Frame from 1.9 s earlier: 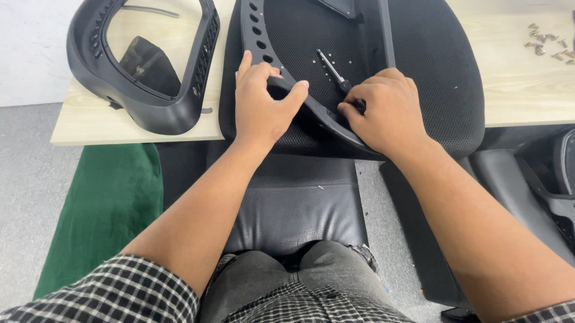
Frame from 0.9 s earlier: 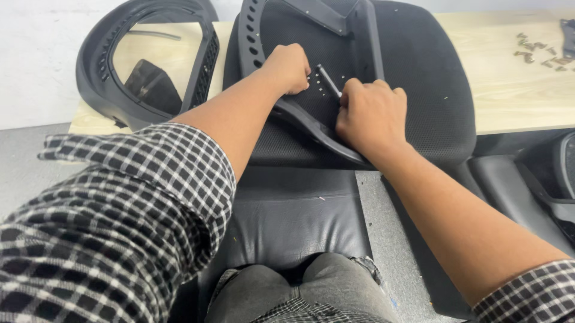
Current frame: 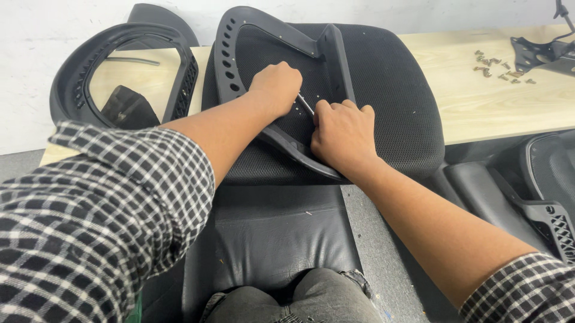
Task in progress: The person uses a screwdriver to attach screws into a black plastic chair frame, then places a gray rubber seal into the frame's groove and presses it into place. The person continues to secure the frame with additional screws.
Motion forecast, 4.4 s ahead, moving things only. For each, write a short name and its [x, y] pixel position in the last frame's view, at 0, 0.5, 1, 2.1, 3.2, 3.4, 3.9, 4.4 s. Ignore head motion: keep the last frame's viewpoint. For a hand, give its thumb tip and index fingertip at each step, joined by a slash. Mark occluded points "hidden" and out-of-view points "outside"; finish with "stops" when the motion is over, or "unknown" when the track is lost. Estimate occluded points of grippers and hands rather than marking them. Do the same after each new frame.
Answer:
left hand: [286, 99]/[286, 91] [287, 106]/[288, 97] [284, 106]/[284, 100] [289, 96]/[293, 89] [283, 98]/[280, 81] [284, 101]/[279, 85] [288, 98]/[290, 88] [285, 104]/[285, 96]

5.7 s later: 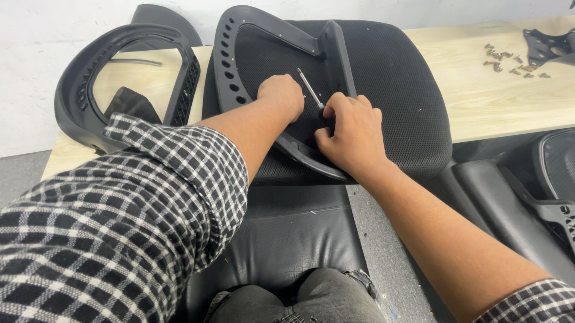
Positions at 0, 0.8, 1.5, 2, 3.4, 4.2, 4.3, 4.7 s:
left hand: [290, 105]/[283, 102] [290, 106]/[282, 103] [292, 90]/[294, 84] [292, 103]/[288, 102] [288, 97]/[286, 97] [288, 102]/[287, 89] [288, 102]/[288, 88] [286, 102]/[286, 99]

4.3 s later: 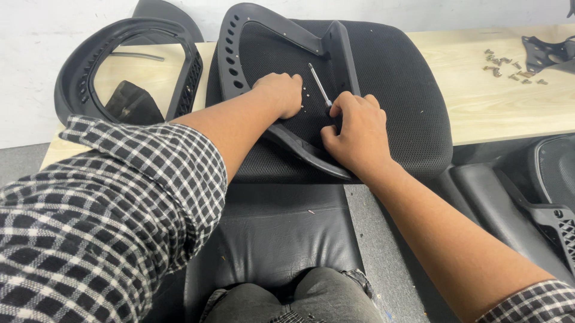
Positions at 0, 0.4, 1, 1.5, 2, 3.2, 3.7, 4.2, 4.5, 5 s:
black-handled screwdriver: [332, 109] [333, 109] [334, 108] [332, 108] [333, 109] [342, 102] [330, 119] [328, 144] [332, 130] [357, 109]
left hand: [290, 99]/[290, 85] [287, 98]/[287, 95] [291, 97]/[289, 96] [301, 103]/[288, 85] [295, 103]/[287, 92] [303, 67]/[304, 72] [269, 105]/[272, 105] [261, 131]/[260, 122] [249, 119]/[249, 111] [246, 113]/[249, 103]
right hand: [332, 127]/[337, 114] [333, 127]/[339, 114] [335, 127]/[339, 114] [332, 127]/[338, 114] [334, 127]/[339, 113] [348, 114]/[350, 97] [336, 134]/[337, 107] [339, 163]/[337, 143] [356, 143]/[362, 118] [408, 94]/[422, 80]

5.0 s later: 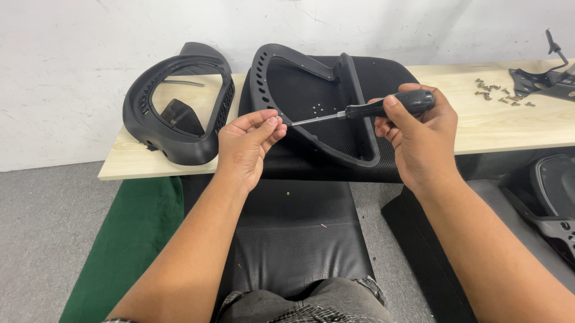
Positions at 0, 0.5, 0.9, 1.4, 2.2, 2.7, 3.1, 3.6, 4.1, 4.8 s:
black-handled screwdriver: [358, 111] [359, 108] [359, 112] [362, 112] [379, 111] [401, 99] [405, 104] [398, 105] [369, 107] [361, 112]
small metal screw: [282, 122] [285, 121] [287, 123] [290, 125] [306, 127] [327, 109] [337, 122] [336, 125] [319, 139] [316, 145]
left hand: [274, 118]/[276, 111] [281, 122]/[282, 116] [282, 124]/[283, 119] [287, 126]/[287, 121] [304, 128]/[305, 123] [319, 126]/[312, 112] [319, 131]/[311, 152] [316, 142]/[316, 146] [308, 123]/[315, 146] [309, 128]/[314, 149]
right hand: [393, 97]/[404, 89] [396, 94]/[406, 86] [395, 99]/[406, 91] [398, 98]/[406, 93] [391, 101]/[393, 99] [410, 85]/[404, 91] [401, 96]/[400, 98] [398, 99]/[397, 95] [367, 99]/[374, 94] [358, 105]/[367, 99]

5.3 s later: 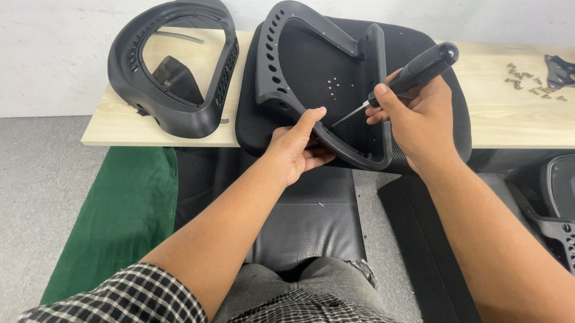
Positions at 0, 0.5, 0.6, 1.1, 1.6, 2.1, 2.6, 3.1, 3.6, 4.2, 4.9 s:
black-handled screwdriver: [382, 94] [379, 94] [378, 94] [371, 88] [372, 81] [375, 87] [364, 86] [352, 86] [353, 87] [351, 88] [349, 89]
small metal screw: [331, 127] [329, 128] [328, 128] [328, 128] [327, 128] [328, 130] [326, 134] stops
left hand: [324, 108]/[324, 131] [323, 109]/[324, 130] [323, 109]/[324, 130] [322, 110]/[324, 130] [320, 110]/[321, 130] [312, 104]/[320, 129] [312, 102]/[318, 129] [317, 114]/[317, 132] [321, 111]/[320, 135] stops
right hand: [379, 85]/[389, 80] [377, 86]/[385, 81] [376, 87]/[386, 80] [366, 82]/[384, 64] [390, 63]/[422, 14] [393, 53]/[399, 46] [383, 50]/[379, 51] [376, 56]/[366, 58] [387, 67]/[365, 60] [381, 66]/[355, 63] [365, 54]/[354, 60]

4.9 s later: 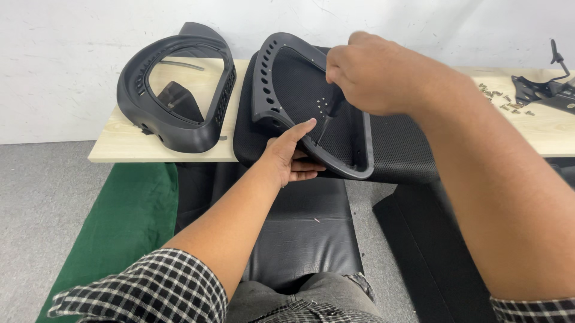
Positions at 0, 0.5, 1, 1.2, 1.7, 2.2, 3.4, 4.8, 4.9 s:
black-handled screwdriver: [336, 101] [334, 101] [338, 102] [339, 99] [334, 102] [330, 101] [328, 102] [314, 106] [313, 105]
left hand: [314, 120]/[314, 143] [314, 119]/[313, 144] [302, 107]/[307, 143] [295, 99]/[306, 136] [291, 99]/[305, 138] [289, 102]/[307, 140] stops
right hand: [349, 72]/[340, 77] [351, 76]/[343, 78] [351, 77]/[346, 80] [362, 83]/[339, 78] [340, 79]/[334, 79] [359, 87]/[332, 75] [355, 92]/[332, 86] [298, 83]/[305, 84] [292, 81]/[313, 87]

